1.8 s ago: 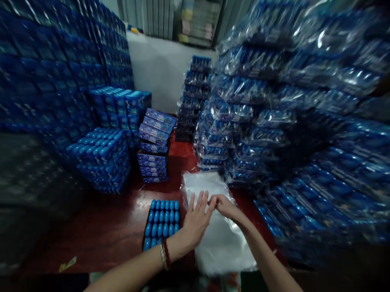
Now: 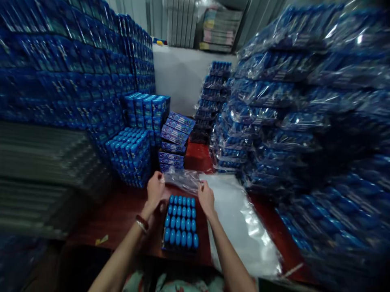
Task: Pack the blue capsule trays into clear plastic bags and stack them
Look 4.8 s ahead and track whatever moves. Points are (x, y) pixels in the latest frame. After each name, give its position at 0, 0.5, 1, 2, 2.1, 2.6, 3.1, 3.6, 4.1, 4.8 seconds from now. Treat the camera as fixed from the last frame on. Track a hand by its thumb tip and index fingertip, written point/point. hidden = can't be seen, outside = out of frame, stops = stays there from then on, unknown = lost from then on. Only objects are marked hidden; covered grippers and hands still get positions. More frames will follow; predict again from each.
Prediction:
boxed tray of blue capsules: (181, 222) (181, 222) (181, 222) (181, 222) (181, 222) (181, 222) (178, 207) (179, 205) (181, 200) (171, 201)
clear plastic bag: (182, 181) (180, 191) (178, 201) (182, 208) (182, 217) (180, 239) (179, 228) (181, 223) (182, 188) (176, 187)

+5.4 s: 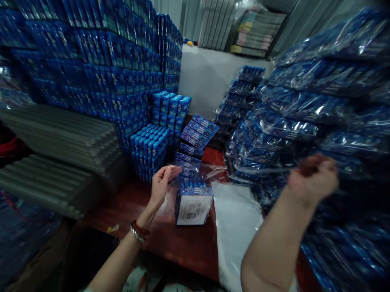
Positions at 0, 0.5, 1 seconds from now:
clear plastic bag: (195, 189) (193, 198) (200, 200)
left hand: (172, 167)/(177, 168) (181, 186)/(187, 188) (181, 221)/(192, 219)
right hand: (312, 149)/(306, 156) (200, 200)/(189, 184) (220, 189)/(223, 189)

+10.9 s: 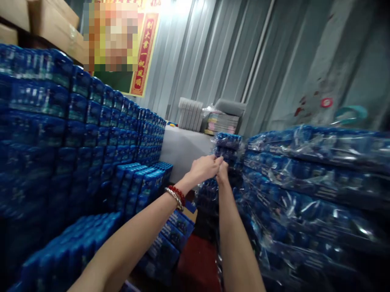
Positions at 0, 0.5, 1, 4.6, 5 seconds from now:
left hand: (221, 158)/(218, 166) (210, 165)/(206, 161) (219, 155)/(222, 161) unknown

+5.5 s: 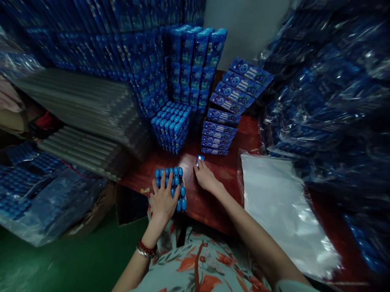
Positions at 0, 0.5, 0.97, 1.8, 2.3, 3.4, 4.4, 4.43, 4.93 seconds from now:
tray of blue capsules: (170, 188) (194, 182) (196, 183) (196, 182) (203, 185) (211, 189) stops
single blue capsule: (200, 161) (209, 172) (218, 180) (210, 174) hidden hidden hidden hidden hidden
blue printed cardboard box: (251, 72) (251, 72) (251, 72) (251, 72) (251, 72) (246, 71) outside outside (244, 180)
left hand: (178, 186)/(171, 171) (201, 181)/(198, 166) (201, 183)/(202, 168) (202, 183)/(204, 169) (206, 183)/(207, 168) (200, 167)/(198, 161) (193, 161)/(193, 155) (189, 162)/(188, 155) (208, 178)/(202, 171)
right hand: (200, 174)/(192, 163) (207, 172)/(206, 163) (224, 182)/(220, 177) (214, 188)/(204, 185) (207, 169)/(207, 154) (258, 64)/(260, 59) (281, 59)/(271, 59) (282, 70)/(273, 69) (250, 201)/(242, 200)

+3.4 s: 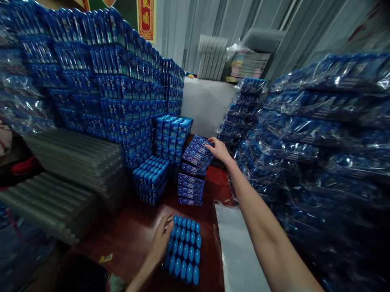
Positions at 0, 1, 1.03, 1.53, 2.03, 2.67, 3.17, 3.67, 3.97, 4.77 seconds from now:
tray of blue capsules: (183, 248) (183, 248) (183, 248) (184, 245) (174, 253) (175, 253) (185, 259) (186, 263) (182, 263) (185, 253)
blue printed cardboard box: (203, 144) (220, 122) (220, 122) (215, 235) (205, 236) (176, 270) (184, 269) (186, 271) (182, 272) (184, 261)
left hand: (173, 219)/(173, 213) (166, 212)/(167, 206) (162, 213)/(163, 207) (180, 234)/(177, 225) (170, 237)/(169, 232) (172, 233)/(170, 224) (182, 243)/(176, 226) (179, 248)/(175, 238) (172, 247)/(162, 233) (180, 238)/(173, 218)
right hand: (208, 142)/(209, 139) (216, 143)/(213, 142) (217, 150)/(214, 147) (223, 264)/(216, 264) (208, 271)/(201, 267) (207, 279)/(204, 258) (199, 263)/(205, 244) (199, 254)/(206, 237) (195, 251)/(200, 234) (203, 243)/(206, 225)

